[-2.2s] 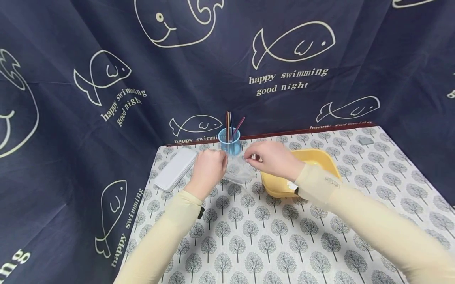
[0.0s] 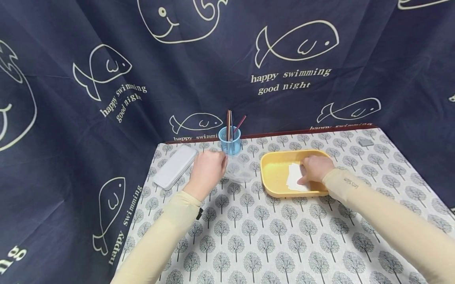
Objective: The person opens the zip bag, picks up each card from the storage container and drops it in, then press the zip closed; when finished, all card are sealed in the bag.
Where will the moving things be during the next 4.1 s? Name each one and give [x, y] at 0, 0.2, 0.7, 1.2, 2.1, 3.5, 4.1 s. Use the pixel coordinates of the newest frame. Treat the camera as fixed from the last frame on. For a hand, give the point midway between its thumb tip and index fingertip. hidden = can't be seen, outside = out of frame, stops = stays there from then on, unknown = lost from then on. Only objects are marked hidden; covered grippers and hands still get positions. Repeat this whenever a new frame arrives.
white square card: [297, 176] [298, 176] [300, 175] [300, 174] [283, 151] [250, 169] [242, 169]
right hand: [305, 175] [306, 175] [310, 168] [310, 166] [297, 148] [258, 169] [244, 173]

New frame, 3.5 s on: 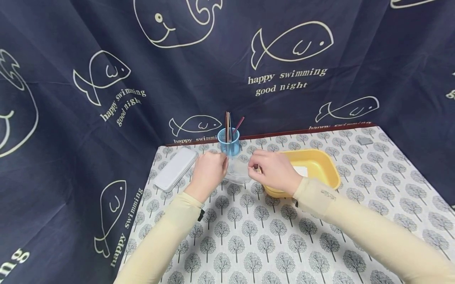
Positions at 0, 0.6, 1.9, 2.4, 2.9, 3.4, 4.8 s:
white square card: [301, 172] [301, 172] [301, 172] [301, 172] [301, 172] [289, 177] [293, 177]
right hand: [255, 170] [242, 173] [240, 171] [256, 159] [288, 154] [302, 171] [308, 170]

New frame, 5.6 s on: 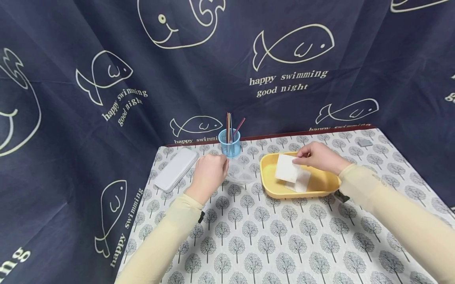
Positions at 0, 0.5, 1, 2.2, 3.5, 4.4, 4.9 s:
white square card: [287, 168] [273, 153] [259, 155] [242, 169] hidden hidden hidden
right hand: [300, 163] [289, 152] [276, 159] [253, 173] [241, 176] [252, 171] [285, 157]

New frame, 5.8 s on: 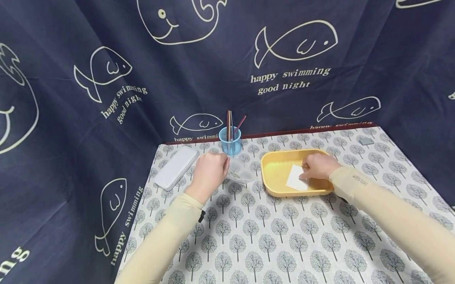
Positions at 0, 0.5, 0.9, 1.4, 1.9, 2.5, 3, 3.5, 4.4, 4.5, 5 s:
white square card: [299, 177] [298, 178] [299, 177] [297, 175] [295, 170] [281, 154] [268, 154] [253, 164] [243, 167] stops
right hand: [309, 175] [310, 182] [309, 181] [310, 171] [305, 166] [294, 153] [278, 156] [267, 166] [255, 170] [255, 170] [251, 174]

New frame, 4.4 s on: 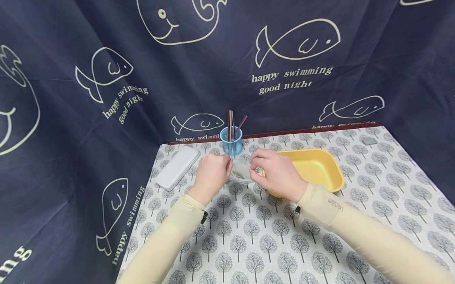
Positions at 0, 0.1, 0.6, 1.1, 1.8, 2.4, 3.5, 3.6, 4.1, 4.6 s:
clear plastic zip bag: [241, 174] [241, 174] [240, 174] [239, 175] [237, 174] [241, 171] [235, 178] [235, 180] [233, 187] [235, 189]
left hand: [234, 161] [235, 162] [235, 163] [236, 163] [235, 161] [231, 160] [225, 172] [225, 173] [222, 177] [235, 179]
right hand: [256, 171] [256, 170] [251, 175] [246, 174] [246, 172] [248, 170] [247, 169] [246, 171] [244, 174] [243, 178]

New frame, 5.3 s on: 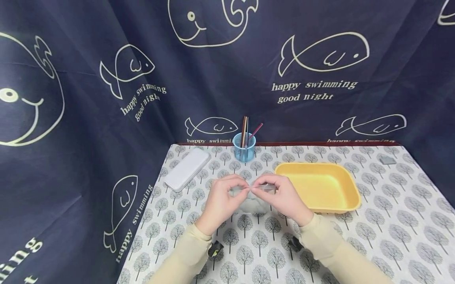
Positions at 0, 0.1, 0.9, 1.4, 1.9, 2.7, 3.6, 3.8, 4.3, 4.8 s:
clear plastic zip bag: [252, 201] [252, 201] [252, 201] [249, 198] [246, 199] [245, 202] [244, 217] [243, 219] [241, 206] [240, 195]
left hand: [254, 190] [254, 190] [250, 189] [244, 188] [241, 188] [235, 192] [230, 210] [229, 209] [229, 184] [230, 172]
right hand: [256, 189] [256, 190] [261, 191] [265, 188] [264, 189] [267, 193] [268, 207] [266, 206] [260, 184] [261, 173]

